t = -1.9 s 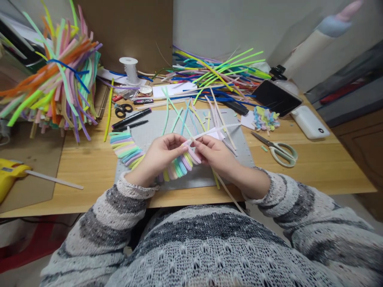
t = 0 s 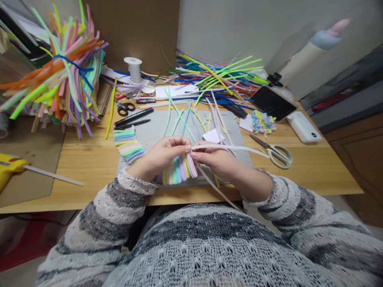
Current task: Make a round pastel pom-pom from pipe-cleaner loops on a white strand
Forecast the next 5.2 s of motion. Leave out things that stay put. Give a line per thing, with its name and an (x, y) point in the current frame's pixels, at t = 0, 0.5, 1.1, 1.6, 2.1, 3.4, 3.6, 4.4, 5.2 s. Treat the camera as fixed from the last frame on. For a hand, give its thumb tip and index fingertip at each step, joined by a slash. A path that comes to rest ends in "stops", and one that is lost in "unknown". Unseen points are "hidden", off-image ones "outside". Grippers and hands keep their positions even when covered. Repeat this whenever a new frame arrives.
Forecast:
cream pipe cleaner: (214, 186) (216, 156) (188, 122) (188, 124) (192, 121) (173, 114) (177, 106) (155, 199) (174, 210)
right hand: (189, 155)/(191, 158) (193, 146)/(193, 146) (190, 145)/(186, 145) (196, 148)/(189, 154) (197, 147)/(197, 161) (191, 149)/(188, 150) (191, 149)/(188, 151) (192, 147)/(189, 150) (192, 146)/(191, 152)

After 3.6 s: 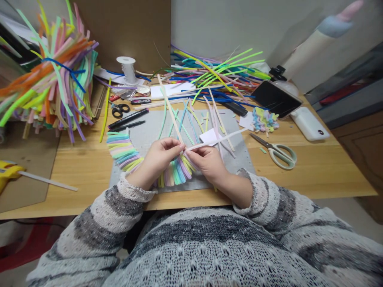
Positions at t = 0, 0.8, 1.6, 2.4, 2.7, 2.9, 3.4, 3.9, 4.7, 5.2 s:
cream pipe cleaner: (169, 108) (146, 207) (166, 218) (166, 218) (168, 217) (168, 217) (159, 217) (162, 219) (204, 222) (193, 205)
right hand: (185, 152)/(183, 154) (186, 151)/(183, 154) (186, 149)/(185, 155) (182, 155)/(182, 150) (185, 155)/(182, 153) (185, 154)/(185, 153) (183, 169)/(176, 167) (186, 167)/(180, 168) (198, 196)/(183, 204) unknown

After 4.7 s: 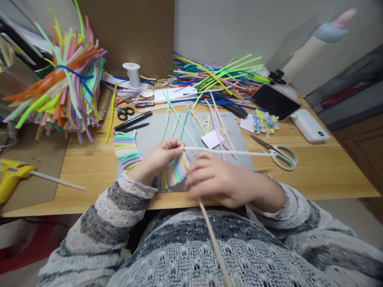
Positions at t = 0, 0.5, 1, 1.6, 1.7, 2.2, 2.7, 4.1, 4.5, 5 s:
pastel pipe-cleaner loops on a white strand: (172, 173) (174, 174) (172, 174) (171, 169) (172, 169) (172, 170) (173, 171) (170, 166) stops
cream pipe cleaner: (207, 219) (196, 203) (203, 214) (206, 208) (206, 208) (205, 210) (204, 212) (216, 203) (219, 194) (216, 196)
small white card: (212, 140) (212, 140) (212, 140) (212, 141) (213, 141) (201, 149) (198, 152) (194, 137) (189, 131) (189, 130)
left hand: (187, 150)/(182, 152) (189, 155)/(186, 157) (188, 151)/(184, 153) (184, 143)/(180, 146) (185, 144)/(181, 146) (186, 145)/(183, 147) (189, 147)/(184, 150) (182, 140)/(178, 143) (179, 137)/(175, 140) (178, 137)/(174, 140)

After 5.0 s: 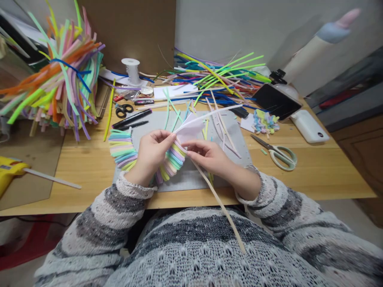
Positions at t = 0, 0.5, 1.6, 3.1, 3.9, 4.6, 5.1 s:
pastel pipe-cleaner loops on a white strand: (170, 163) (170, 162) (171, 176) (165, 174) stops
cream pipe cleaner: (217, 196) (220, 186) (195, 157) (186, 153) (186, 155) (185, 160) (185, 160)
small white card: (190, 128) (187, 127) (206, 170) hidden (196, 154) stops
left hand: (178, 135)/(174, 138) (177, 133)/(173, 137) (188, 162)/(187, 165) (181, 155)/(179, 158) (181, 153)/(179, 156) (185, 155)/(183, 157) (185, 155)/(183, 157)
right hand: (186, 154)/(180, 147) (191, 148)/(192, 148) (194, 163)/(202, 163) (190, 151)/(190, 152) (193, 164)/(184, 155) (190, 165)/(189, 165) (189, 164)/(189, 166)

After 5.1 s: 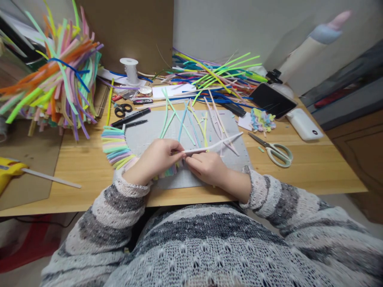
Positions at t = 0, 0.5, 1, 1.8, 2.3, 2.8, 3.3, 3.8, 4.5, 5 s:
pastel pipe-cleaner loops on a white strand: (166, 171) (167, 172) (166, 171) (168, 161) (170, 172) (163, 170) (163, 170) (164, 169) stops
cream pipe cleaner: (184, 158) (184, 158) (184, 157) (184, 148) (192, 158) (183, 149) (183, 151) stops
small white card: (195, 151) (195, 152) (195, 150) (192, 135) (204, 168) (193, 157) hidden hidden hidden hidden
left hand: (185, 153)/(183, 155) (184, 156)/(184, 154) (183, 154)/(182, 155) (180, 137)/(175, 140) (188, 161)/(187, 161) (181, 153)/(178, 158) (180, 152)/(181, 155) (180, 153)/(179, 157) (187, 155)/(183, 155) (186, 154)/(181, 159)
right hand: (188, 162)/(188, 164) (188, 163)/(189, 165) (189, 163)/(185, 163) (191, 158)/(187, 159) (195, 161)/(201, 163) (182, 149)/(188, 153) (184, 157)/(188, 159) (188, 152)/(185, 154) stops

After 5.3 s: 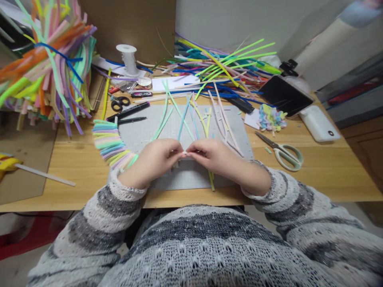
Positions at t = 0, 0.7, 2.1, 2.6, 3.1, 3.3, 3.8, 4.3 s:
pastel pipe-cleaner loops on a white strand: (165, 170) (164, 168) (166, 161) (164, 158) (167, 156) (166, 157) (168, 156) (170, 156)
cream pipe cleaner: (184, 153) (184, 152) (184, 146) (180, 141) (183, 139) (182, 139) (184, 139) (182, 142)
left hand: (185, 155)/(182, 158) (184, 155)/(183, 155) (179, 140)/(173, 140) (174, 133)/(170, 133) (176, 132)/(171, 133) (176, 132)/(172, 133) (176, 133)/(172, 133) (179, 134)/(173, 135)
right hand: (188, 155)/(187, 157) (188, 154)/(187, 156) (198, 129)/(199, 117) (208, 134)/(205, 121) (180, 151)/(181, 155) (180, 151)/(180, 154) (181, 153)/(184, 159) (184, 148)/(183, 152)

